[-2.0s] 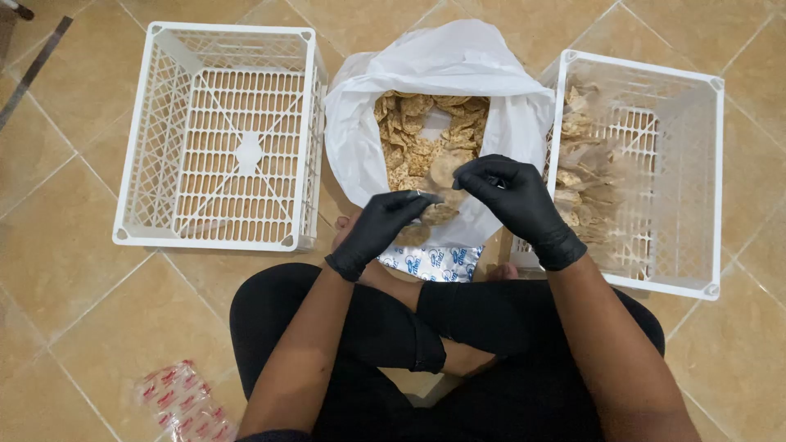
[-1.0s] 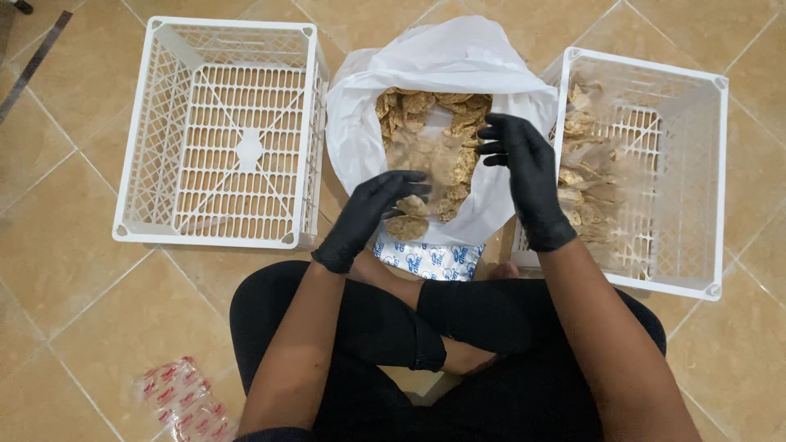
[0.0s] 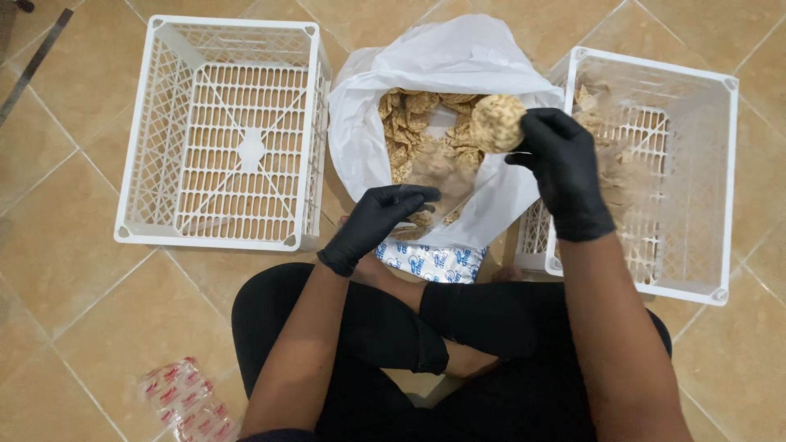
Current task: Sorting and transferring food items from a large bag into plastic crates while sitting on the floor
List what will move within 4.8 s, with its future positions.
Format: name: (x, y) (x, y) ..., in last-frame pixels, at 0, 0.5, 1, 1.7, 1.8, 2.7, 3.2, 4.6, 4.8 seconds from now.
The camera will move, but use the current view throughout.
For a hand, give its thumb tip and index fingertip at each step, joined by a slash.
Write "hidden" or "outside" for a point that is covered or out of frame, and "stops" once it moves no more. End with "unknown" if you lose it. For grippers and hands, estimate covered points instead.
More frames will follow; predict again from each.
small clear plastic bag of chips: (430, 196) (435, 201) (431, 222) (433, 225) (427, 231) (379, 178) (376, 174) (385, 179) (383, 180)
round tan chip: (497, 123) (479, 166) (452, 203) (442, 218) (433, 222) (373, 168) (372, 162) (382, 171) (380, 171)
left hand: (428, 197)/(440, 191) (430, 205)/(442, 197) (432, 206)/(447, 200) (360, 207)/(409, 198) (361, 206)/(410, 199) (336, 148)/(357, 135) (328, 141)/(352, 130) (351, 146)/(375, 137) (350, 144)/(374, 137)
right hand: (521, 123)/(524, 120) (500, 155)/(504, 146) (460, 201)/(467, 197) (455, 197)/(459, 198) (450, 209)/(455, 203) (456, 181)/(463, 157) (416, 215)/(411, 169) (439, 206)/(443, 191) (440, 204)/(440, 190)

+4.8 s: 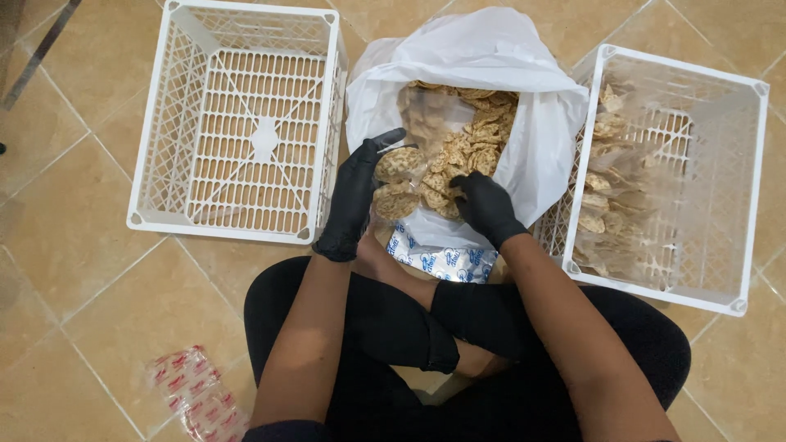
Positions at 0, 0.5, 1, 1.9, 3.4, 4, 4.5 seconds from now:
small clear plastic bag of chips: (402, 174) (405, 179) (428, 190) (441, 201) (434, 197) (402, 180) (418, 179)
round tan chip: (399, 166) (404, 171) (424, 192) (437, 207) (426, 203) (397, 177) hidden
thin tan chip: hidden hidden (515, 150) (488, 183) hidden hidden hidden
left hand: (370, 137)/(394, 130) (384, 144)/(405, 137) (415, 163)/(438, 158) (433, 177)/(458, 173) (420, 171)/(447, 163) (374, 143)/(400, 127) (397, 144)/(419, 135)
right hand: (454, 200)/(455, 186) (463, 207)/(462, 189) (523, 149)/(531, 134) (507, 181)/(509, 172) (506, 148)/(506, 139) (440, 198)/(437, 174) (443, 194)/(455, 187)

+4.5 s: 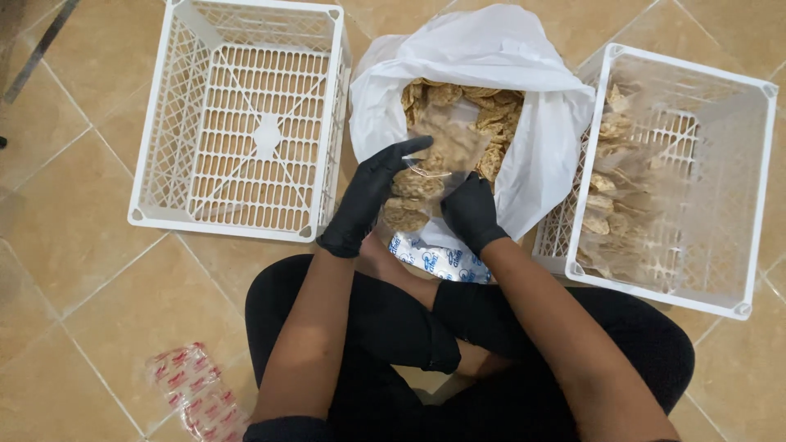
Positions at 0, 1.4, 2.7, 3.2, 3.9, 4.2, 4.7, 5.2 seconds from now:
small clear plastic bag of chips: (424, 178) (451, 211) (442, 193) (399, 172) (416, 170) (432, 182) (452, 204) (459, 213)
pale pointed chip: hidden hidden hidden hidden hidden hidden (547, 147) (496, 182)
left hand: (403, 142)/(426, 133) (445, 180)/(471, 177) (419, 163)/(440, 152) (355, 133)/(377, 118) (384, 132)/(409, 125) (410, 148)/(433, 143) (443, 182)/(464, 178) (453, 193)/(472, 190)
right hand: (447, 193)/(460, 186) (513, 197)/(518, 165) (552, 146)/(539, 128) (459, 195)/(462, 170) (427, 172)/(433, 157) (455, 193)/(464, 184) (575, 142)/(582, 133) (520, 170)/(521, 164)

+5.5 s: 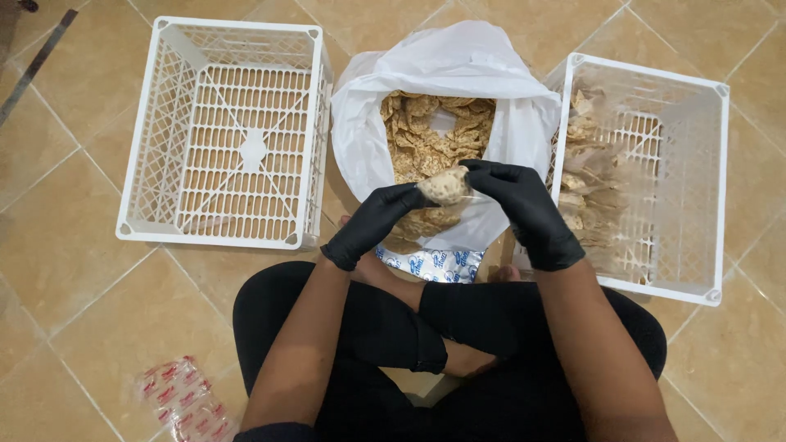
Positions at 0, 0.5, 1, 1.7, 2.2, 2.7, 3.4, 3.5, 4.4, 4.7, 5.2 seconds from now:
small clear plastic bag of chips: (432, 216) (430, 222) (425, 216) (446, 213) (451, 225) (520, 255) (732, 114) (684, 122) (626, 162) (639, 161) (620, 145)
pale pointed chip: (445, 187) (436, 215) (428, 206) hidden hidden hidden hidden hidden hidden hidden hidden
left hand: (424, 194)/(436, 189) (431, 193)/(450, 186) (420, 178)/(438, 168) (442, 203)/(443, 193) (442, 200)/(452, 197) (516, 239)/(523, 232) (691, 126)/(708, 100) (675, 124)/(702, 90) (633, 128)/(629, 131) (618, 126)/(619, 128) (589, 83)/(594, 80)
right hand: (468, 174)/(466, 168) (449, 205)/(453, 206) (456, 210)/(455, 200) (453, 194)/(457, 190) (464, 192)/(466, 183) (548, 225)/(545, 222) (767, 92)/(761, 90) (705, 106)/(701, 103) (628, 141)/(625, 157) (675, 120)/(632, 131) (705, 107)/(686, 114)

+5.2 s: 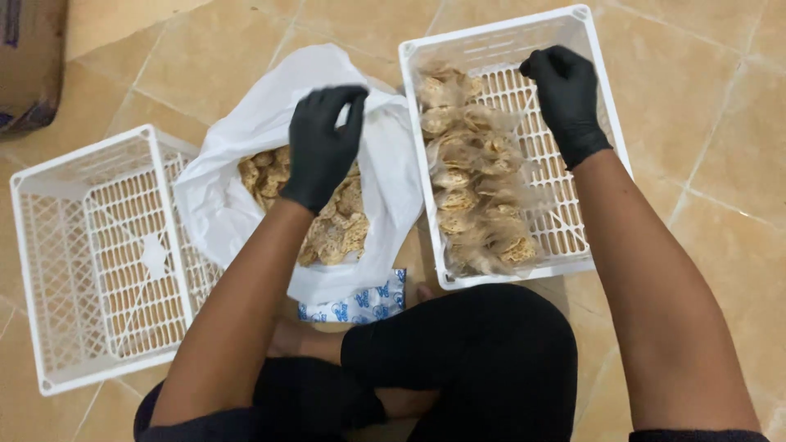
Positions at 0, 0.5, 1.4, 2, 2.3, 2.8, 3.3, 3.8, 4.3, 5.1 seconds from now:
blue and white printed pack of bags: (356, 302) (356, 302) (369, 279) (361, 278) (358, 277) (352, 279) (352, 276) (364, 268) (373, 270) (365, 294)
small empty clear plastic bag: hidden hidden hidden hidden hidden hidden hidden hidden (347, 276) (316, 282)
left hand: (361, 102)/(367, 96) (340, 295)/(340, 289) (357, 290)/(364, 261) (352, 290)/(349, 278) (349, 287)/(346, 279) (346, 288)/(342, 283) (344, 287)/(342, 279) (345, 285)/(344, 275) (351, 290)/(347, 278) (279, 268)/(323, 253)
right hand: (531, 58)/(519, 71) (336, 233)/(346, 238) (383, 286)/(386, 274) (378, 278)/(384, 273) (375, 278)/(375, 271) (360, 278)/(364, 267) (366, 274)/(367, 269) (359, 287)/(348, 259) (346, 232)/(338, 232) (346, 246)/(345, 245)

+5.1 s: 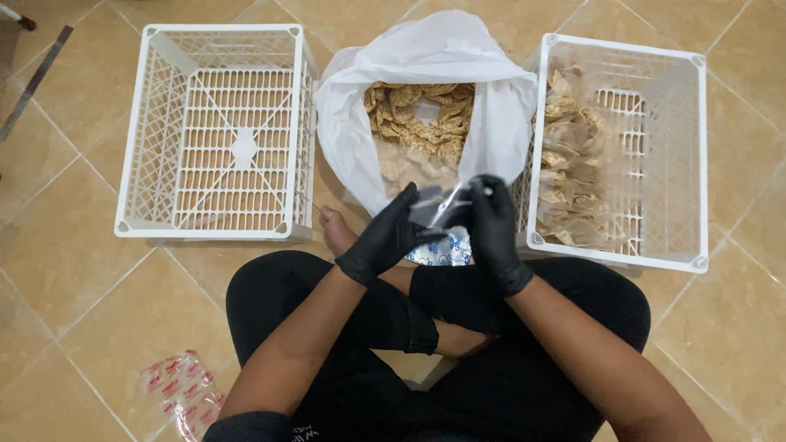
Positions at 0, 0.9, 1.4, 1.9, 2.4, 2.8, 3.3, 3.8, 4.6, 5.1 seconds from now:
small empty clear plastic bag: (432, 209) (419, 239) (428, 234) (426, 227) (391, 196) (394, 178) (402, 167) (398, 166) (401, 150) (392, 154)
left hand: (410, 184)/(438, 188) (429, 199)/(423, 207) (423, 192)/(422, 199) (424, 196)/(415, 195) (381, 166)/(375, 169) (382, 158)/(376, 162) (392, 155)/(389, 159) (388, 155)/(386, 159) (391, 140)/(386, 151) (383, 148)/(378, 157)
right hand: (474, 183)/(473, 183) (436, 191)/(435, 201) (430, 195)/(434, 198) (431, 196)/(436, 188) (448, 197)/(448, 177) (433, 145)/(434, 125) (437, 119)/(433, 97) (414, 128)/(418, 113) (392, 53)/(403, 49) (396, 96)/(403, 90)

